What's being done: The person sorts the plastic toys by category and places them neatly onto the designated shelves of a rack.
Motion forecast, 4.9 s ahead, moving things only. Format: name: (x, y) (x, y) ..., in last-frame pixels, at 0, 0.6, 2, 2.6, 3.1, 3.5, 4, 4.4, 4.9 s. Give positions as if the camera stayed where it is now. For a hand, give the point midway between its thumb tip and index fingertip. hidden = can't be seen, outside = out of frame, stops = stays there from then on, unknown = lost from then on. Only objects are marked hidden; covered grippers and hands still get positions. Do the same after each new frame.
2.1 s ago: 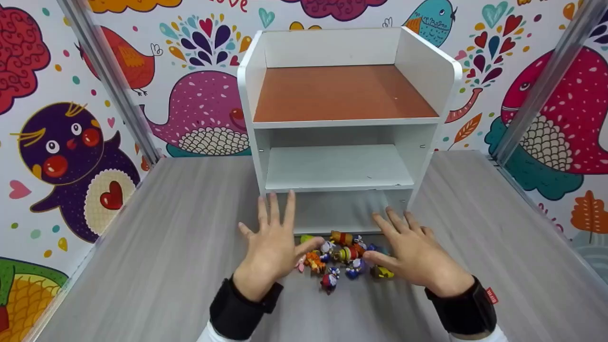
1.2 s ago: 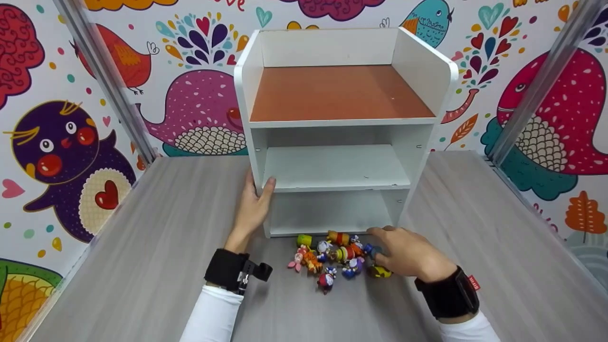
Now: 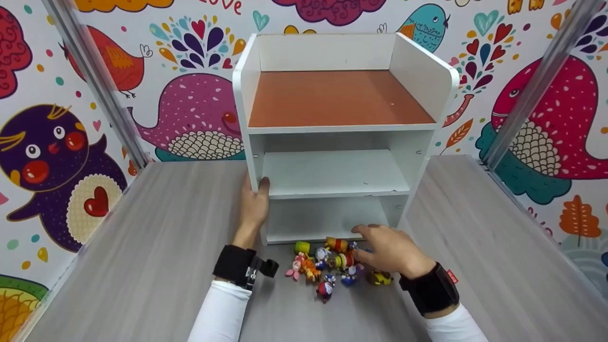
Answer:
yellow bear figurine with red shirt: (336, 244) (331, 245) (364, 220) (372, 216) stops
right hand: (352, 248) (331, 247) (359, 233) (365, 227) (366, 226) (363, 223) (371, 225) stops

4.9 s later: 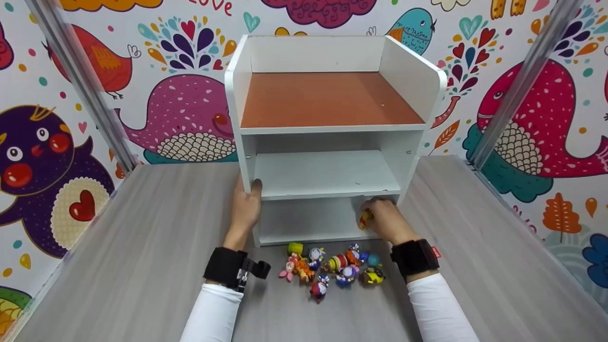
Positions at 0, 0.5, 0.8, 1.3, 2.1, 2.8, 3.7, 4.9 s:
right hand: (364, 224) (366, 224) (367, 223) (367, 221) (366, 217) (359, 223) (318, 270) (303, 286)

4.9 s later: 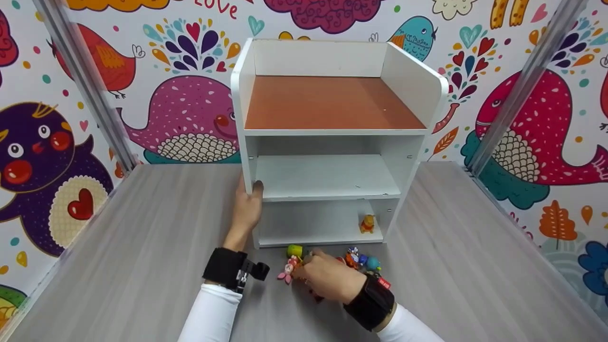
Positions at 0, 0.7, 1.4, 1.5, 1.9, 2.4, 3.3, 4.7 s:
orange tiger figurine: (299, 272) (301, 265) (307, 252) (310, 250) (323, 238) (333, 232) (351, 223) (353, 223)
right hand: (302, 288) (298, 272) (298, 257) (300, 253) (316, 246) (326, 237) (347, 226) (349, 229)

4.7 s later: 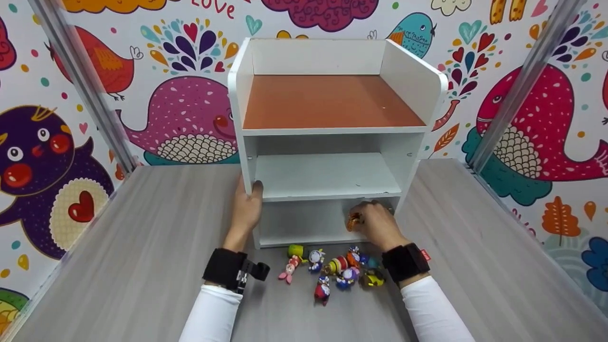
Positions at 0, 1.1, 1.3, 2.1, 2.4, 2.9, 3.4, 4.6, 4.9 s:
right hand: (350, 228) (350, 229) (351, 229) (351, 220) (338, 227) (288, 281) (291, 284) (305, 283) (307, 285)

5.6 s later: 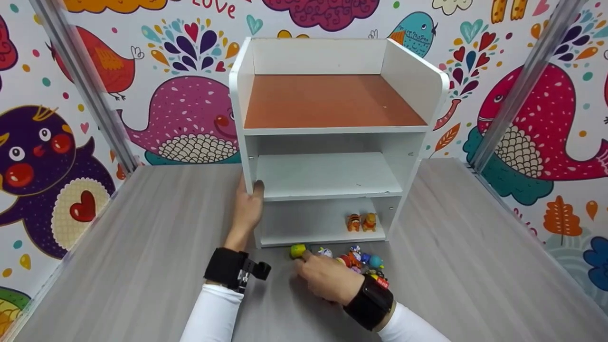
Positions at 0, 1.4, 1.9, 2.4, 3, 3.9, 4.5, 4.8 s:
pink piglet figurine: hidden (300, 263) (320, 242) (339, 221) stops
right hand: (304, 281) (300, 269) (304, 257) (336, 227) (339, 219) stops

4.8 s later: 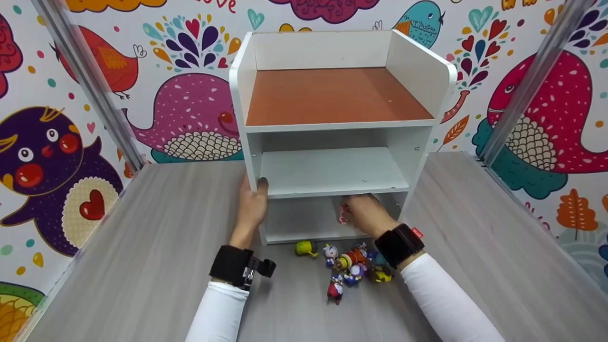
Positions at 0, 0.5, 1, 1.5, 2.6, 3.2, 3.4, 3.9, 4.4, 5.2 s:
yellow-green cylindrical toy figurine: (305, 248) (305, 248) (305, 248) (305, 248) (305, 248) (305, 248) (305, 248) hidden hidden (316, 240)
right hand: (343, 218) (344, 219) (345, 219) (346, 222) (350, 265) (322, 261) (310, 259) (302, 261) (303, 261) (312, 249)

